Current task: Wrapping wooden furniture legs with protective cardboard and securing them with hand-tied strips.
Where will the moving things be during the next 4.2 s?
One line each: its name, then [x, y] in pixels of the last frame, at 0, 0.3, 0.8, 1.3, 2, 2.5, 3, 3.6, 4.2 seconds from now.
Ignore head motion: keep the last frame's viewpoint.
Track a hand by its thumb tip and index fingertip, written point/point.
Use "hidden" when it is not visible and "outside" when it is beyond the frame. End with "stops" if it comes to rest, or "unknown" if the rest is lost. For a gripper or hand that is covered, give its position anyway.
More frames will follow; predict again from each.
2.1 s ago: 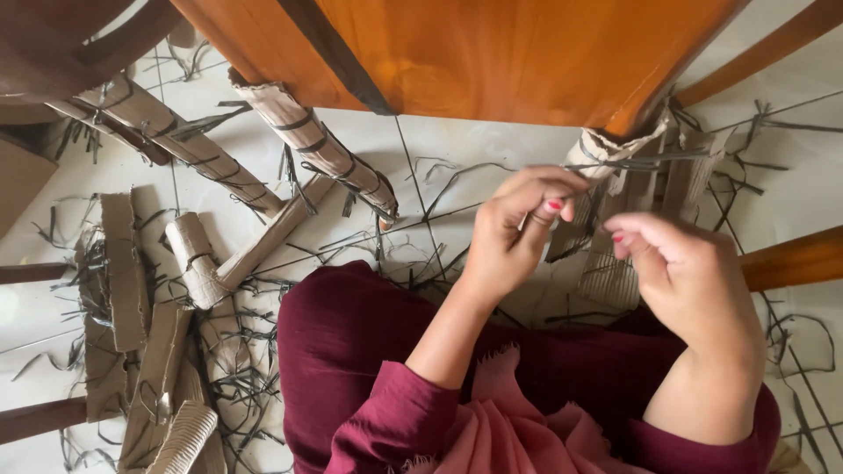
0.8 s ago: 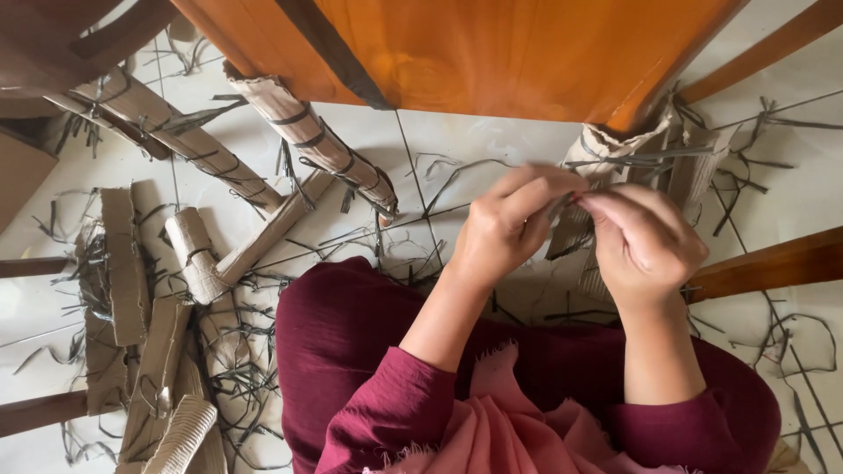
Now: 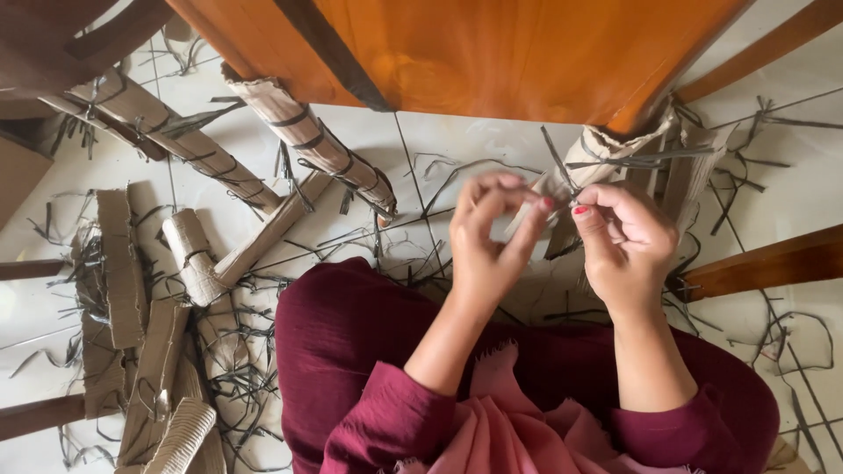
dark grey plastic tying strip: [570, 192] [572, 191] [581, 187] [611, 182] stops
dark grey plastic tying strip: [464, 166] [464, 166] [464, 166] [464, 166] [464, 166] [452, 158] [472, 262] [588, 263] [574, 199]
left hand: [546, 201]/[535, 200] [568, 202]/[563, 193] [535, 169]/[549, 168] [410, 254]/[405, 238] [426, 256]/[426, 250] [422, 257]/[417, 247] [471, 269]/[482, 281] [517, 241]/[532, 244] [550, 196]/[535, 184]
right hand: [583, 199]/[581, 203] [580, 203]/[579, 202] [613, 191]/[619, 186] [591, 275]/[591, 255] [446, 254]/[450, 246] [429, 223]/[434, 223] [477, 238]/[473, 205] [617, 258]/[604, 256] [580, 194]/[574, 189]

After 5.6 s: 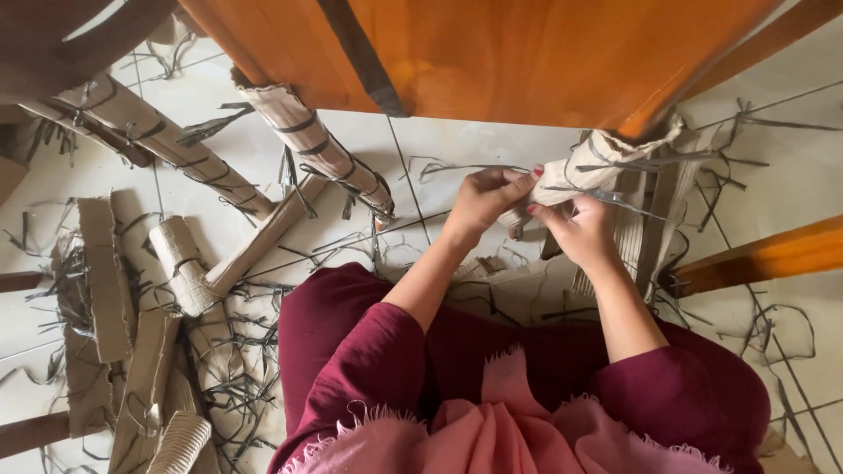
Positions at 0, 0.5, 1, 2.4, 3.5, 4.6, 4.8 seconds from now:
dark grey plastic tying strip: [507, 170] [488, 200] [539, 202] [564, 233] [550, 236] [543, 201] [514, 203]
left hand: [538, 177]/[531, 185] [530, 188]/[525, 172] [539, 201]/[553, 202] [553, 226]/[561, 229] [531, 224]/[550, 236] [479, 183]/[479, 179] [491, 183]/[490, 170]
right hand: [518, 198]/[545, 220] [534, 204]/[534, 190] [530, 206]/[533, 203] [554, 229]/[565, 250] [554, 224]/[552, 223] [602, 206]/[580, 217] [537, 233]/[530, 248]

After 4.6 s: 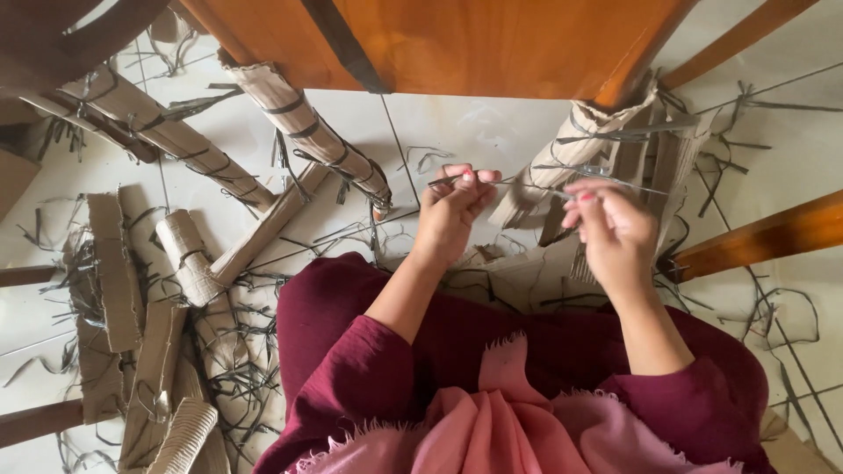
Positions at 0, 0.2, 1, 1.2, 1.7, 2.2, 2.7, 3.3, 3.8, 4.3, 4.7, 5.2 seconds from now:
dark grey plastic tying strip: [529, 186] [501, 189] [541, 198] [547, 209] [550, 202] [550, 198] [534, 193] [532, 191] [541, 193] [535, 185] [540, 180] [540, 180]
left hand: [468, 172]/[468, 169] [480, 172]/[478, 159] [525, 203]/[531, 200] [539, 209]/[542, 216] [522, 214]/[552, 194] [536, 190]/[551, 193] [511, 195]/[515, 180] [516, 206]/[520, 192] [530, 196]/[537, 192] [498, 171]/[499, 170] [469, 270]/[471, 237] [483, 287]/[481, 263]
right hand: [589, 190]/[569, 202] [525, 219]/[520, 234] [558, 189]/[564, 198] [568, 198]/[570, 210] [555, 223]/[555, 227] [557, 197]/[557, 192] [546, 193]/[539, 194] [537, 192]/[532, 196] [539, 206]/[541, 195] [583, 192]/[585, 180] [610, 232]/[611, 222] [535, 254]/[535, 256]

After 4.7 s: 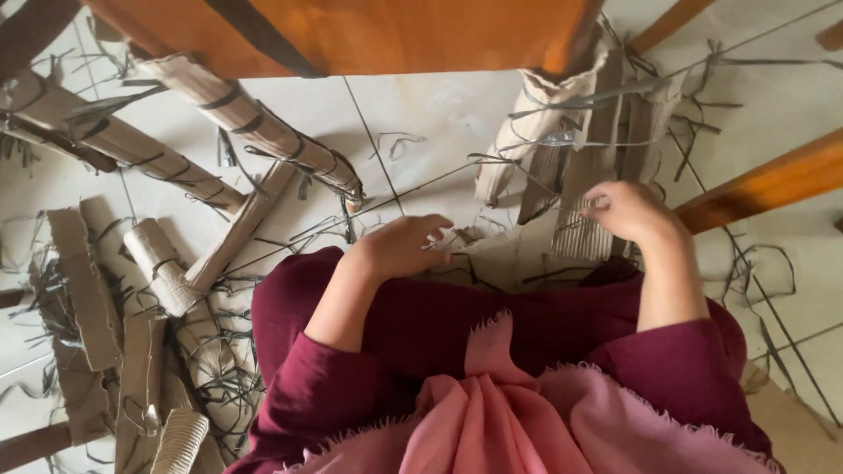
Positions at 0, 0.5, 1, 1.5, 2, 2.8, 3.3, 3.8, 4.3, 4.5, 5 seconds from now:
dark grey plastic tying strip: hidden hidden hidden [523, 232] [526, 250] [520, 196] [493, 186] [483, 183] [479, 180] [482, 182] [489, 191]
left hand: [447, 260]/[448, 226] [468, 275]/[465, 250] [465, 277]/[461, 253] [481, 259]/[484, 218] [497, 254]/[489, 259] [494, 200]/[469, 165] [476, 175]/[472, 170] [471, 170]/[475, 163] [472, 175]/[459, 131] [478, 169]/[479, 159] [480, 185]/[474, 185]
right hand: [588, 212]/[590, 201] [518, 238]/[519, 240] [539, 208]/[558, 183] [528, 220]/[515, 217] [560, 256]/[555, 227] [559, 204]/[560, 203] [513, 174]/[509, 172] [490, 175]/[491, 166] [493, 180]/[493, 160] [493, 180]/[498, 166] [497, 172]/[501, 185]

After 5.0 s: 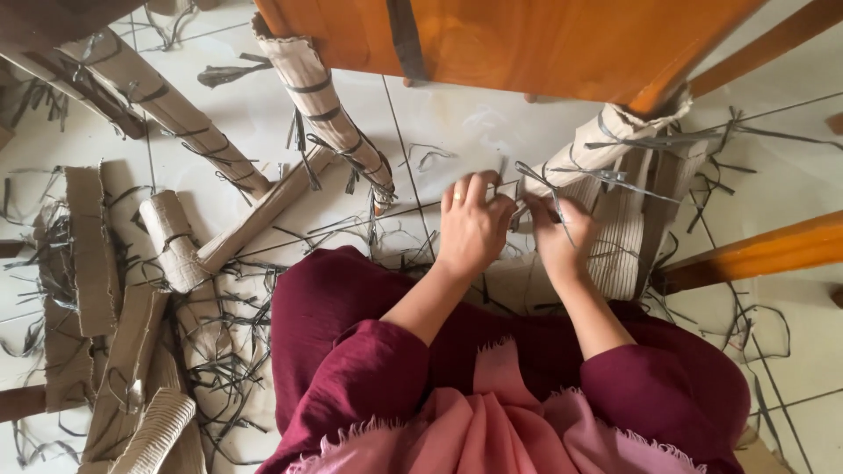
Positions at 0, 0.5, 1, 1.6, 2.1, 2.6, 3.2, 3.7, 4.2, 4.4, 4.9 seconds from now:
dark grey plastic tying strip: [519, 212] [539, 229] [535, 206] [535, 218] [507, 206] [507, 187] [510, 202] [502, 198] [511, 202] [512, 204] [521, 210]
left hand: [512, 205]/[505, 204] [537, 240]/[533, 235] [519, 211]/[527, 211] [520, 209]/[533, 209] [520, 204]/[525, 204] [507, 198]/[502, 181] [500, 208]/[508, 216] [463, 183]/[468, 187] [500, 182]/[502, 203] [508, 190]/[506, 204] [519, 203]/[519, 194]
right hand: [529, 195]/[532, 207] [524, 223]/[527, 209] [536, 210]/[536, 224] [525, 225]/[521, 223] [534, 210]/[529, 213] [522, 206]/[516, 210] [509, 221]/[504, 216] [542, 191]/[551, 198] [542, 206]/[542, 198] [538, 210]/[538, 204] [524, 225]/[521, 226]

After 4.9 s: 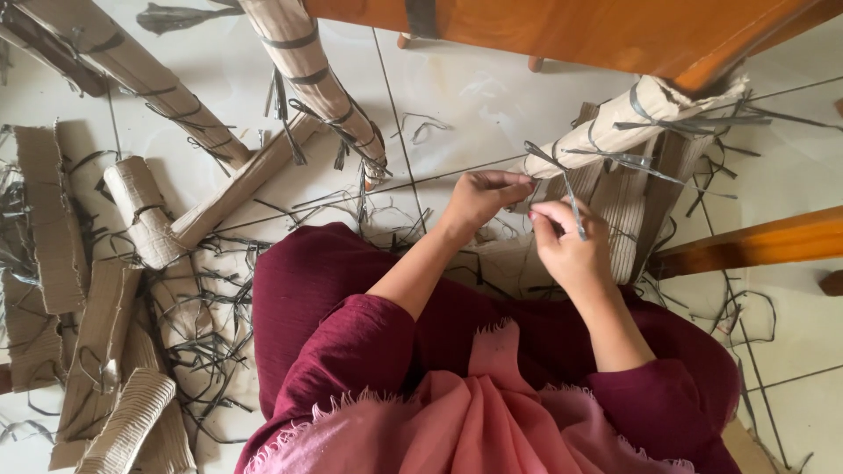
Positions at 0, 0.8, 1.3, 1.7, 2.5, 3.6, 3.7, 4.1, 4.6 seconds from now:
left hand: [530, 187]/[529, 177] [534, 190]/[532, 186] [525, 198]/[526, 189] [520, 200]/[532, 187] [524, 198]/[528, 192] [501, 186]/[499, 177] [494, 213]/[491, 205] [469, 334]/[466, 309] [477, 331]/[479, 315]
right hand: [535, 210]/[532, 212] [532, 201]/[531, 192] [534, 188]/[542, 184] [534, 194]/[533, 188] [532, 196]/[534, 191] [576, 209]/[583, 190] [580, 232]/[570, 214] [506, 264]/[506, 262] [489, 259]/[488, 263]

